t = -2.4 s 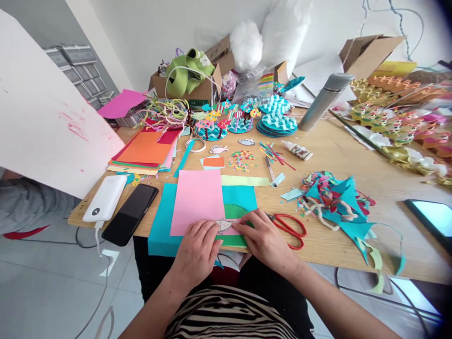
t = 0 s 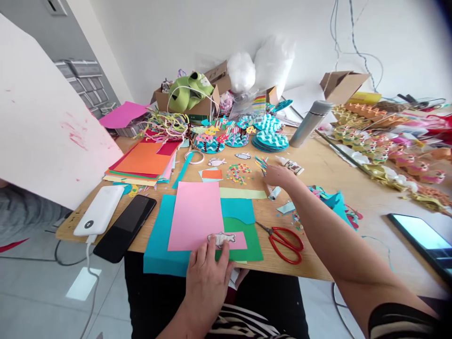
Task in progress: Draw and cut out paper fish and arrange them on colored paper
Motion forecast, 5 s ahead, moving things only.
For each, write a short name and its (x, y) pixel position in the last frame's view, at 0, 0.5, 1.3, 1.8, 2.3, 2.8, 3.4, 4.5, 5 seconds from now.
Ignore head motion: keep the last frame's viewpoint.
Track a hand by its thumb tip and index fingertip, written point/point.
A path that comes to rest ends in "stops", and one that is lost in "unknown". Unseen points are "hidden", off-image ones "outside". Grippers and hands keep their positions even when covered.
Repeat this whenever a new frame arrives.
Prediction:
clear pen with black ends: (258, 187) (251, 189) (225, 210) (222, 214) (221, 215) (221, 215) (222, 214) (226, 215) (229, 214)

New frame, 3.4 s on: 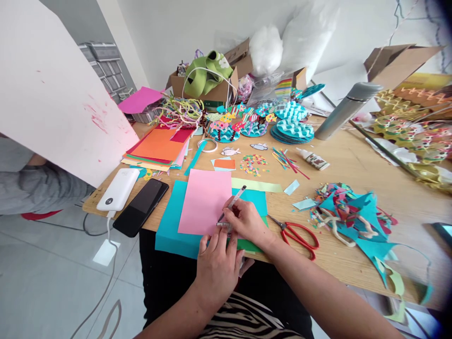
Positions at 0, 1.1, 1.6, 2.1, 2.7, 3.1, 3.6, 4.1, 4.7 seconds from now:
clear pen with black ends: (232, 203) (237, 205) (241, 204) (243, 203) (245, 204) (245, 204) (247, 202) (248, 206) (252, 205)
right hand: (226, 211)/(226, 216) (230, 212)/(230, 218) (234, 211)/(232, 216) (237, 210)/(235, 214) (236, 213)/(234, 215) (236, 211)/(235, 216) (238, 210)/(238, 215) stops

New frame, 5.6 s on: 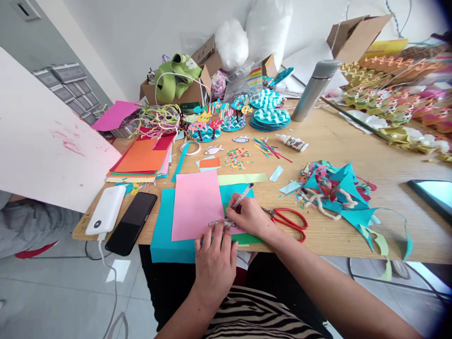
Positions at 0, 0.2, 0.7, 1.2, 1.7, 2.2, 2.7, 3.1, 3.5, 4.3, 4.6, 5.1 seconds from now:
clear pen with black ends: (239, 201) (239, 201) (240, 202) (240, 201) (238, 203) (239, 202) (242, 199) (243, 199) (245, 199) (246, 198) (248, 200) (254, 204)
right hand: (229, 211)/(231, 213) (229, 210)/(231, 213) (229, 211)/(231, 214) (229, 211)/(231, 213) (228, 213)/(231, 215) (229, 212)/(232, 215) (234, 212)/(237, 213) (234, 212)/(236, 214) (235, 212)/(237, 213) (237, 210)/(240, 212) (238, 211)/(241, 213) (242, 211)/(244, 215)

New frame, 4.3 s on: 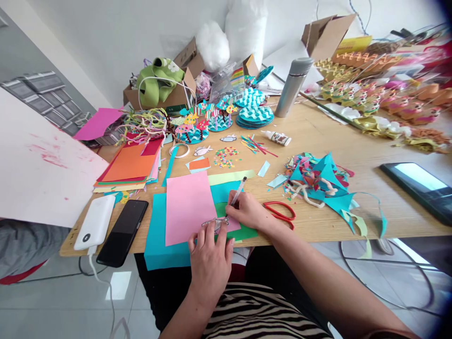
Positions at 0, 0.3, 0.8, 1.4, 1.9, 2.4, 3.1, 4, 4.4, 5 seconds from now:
clear pen with black ends: (236, 196) (237, 197) (244, 200) (250, 208) (252, 211) (251, 212) (253, 213) (249, 219) (240, 224) (238, 224)
left hand: (228, 237)/(226, 222) (229, 238)/(226, 222) (228, 238)/(226, 222) (226, 237)/(225, 222) (216, 237)/(225, 222) (212, 235)/(225, 223) (212, 235)/(226, 222) (213, 229)/(225, 222) (207, 231)/(223, 225) (207, 231)/(221, 228)
right hand: (228, 208)/(231, 210) (229, 209)/(232, 211) (232, 209)/(235, 213) (234, 212)/(237, 217) (234, 215)/(238, 219) (234, 216)/(238, 221) (234, 217)/(238, 222) (232, 223)/(233, 225) (223, 228)/(224, 231) (223, 229)/(222, 232)

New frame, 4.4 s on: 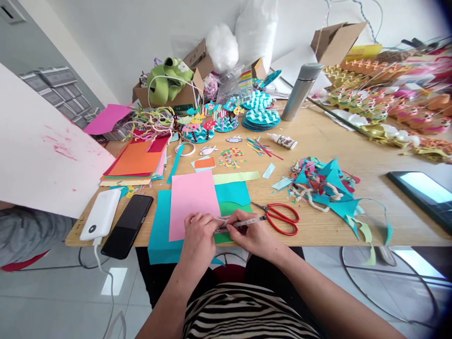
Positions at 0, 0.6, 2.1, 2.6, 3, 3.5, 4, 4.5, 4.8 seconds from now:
clear pen with black ends: (244, 223) (243, 223) (248, 216) (250, 216) (253, 219) (254, 216) (254, 215) stops
left hand: (211, 229)/(227, 224) (211, 229)/(225, 227) (214, 228)/(225, 228) (215, 229)/(227, 224) (216, 230)/(228, 222) (219, 229)/(228, 221) (221, 232)/(229, 221) stops
right hand: (228, 227)/(228, 229) (227, 228)/(226, 230) (234, 220)/(236, 224) (235, 219)/(237, 224) (237, 221)/(239, 226) (240, 219)/(242, 225) stops

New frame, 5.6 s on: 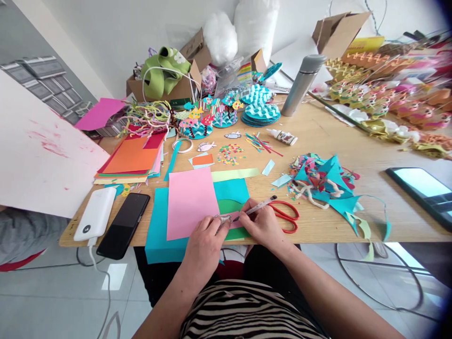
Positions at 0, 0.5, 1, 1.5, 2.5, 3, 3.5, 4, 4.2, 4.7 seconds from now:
clear pen with black ends: (255, 209) (255, 208) (255, 209) (256, 209) (246, 218) (234, 228) (231, 230) (233, 230) stops
left hand: (217, 232)/(230, 220) (218, 232)/(230, 220) (218, 232)/(230, 220) (218, 231)/(230, 220) (203, 229)/(223, 205) (201, 229)/(220, 205) (203, 227)/(220, 206) (206, 226)/(222, 209) (210, 224)/(222, 209) (212, 224)/(223, 212)
right hand: (241, 214)/(243, 219) (241, 214)/(244, 219) (239, 212)/(241, 218) (241, 213)/(243, 219) (227, 224)/(230, 227) (217, 230)/(218, 234) (215, 231)/(214, 233) (219, 231)/(219, 235) (220, 231)/(220, 235) (222, 229)/(223, 236)

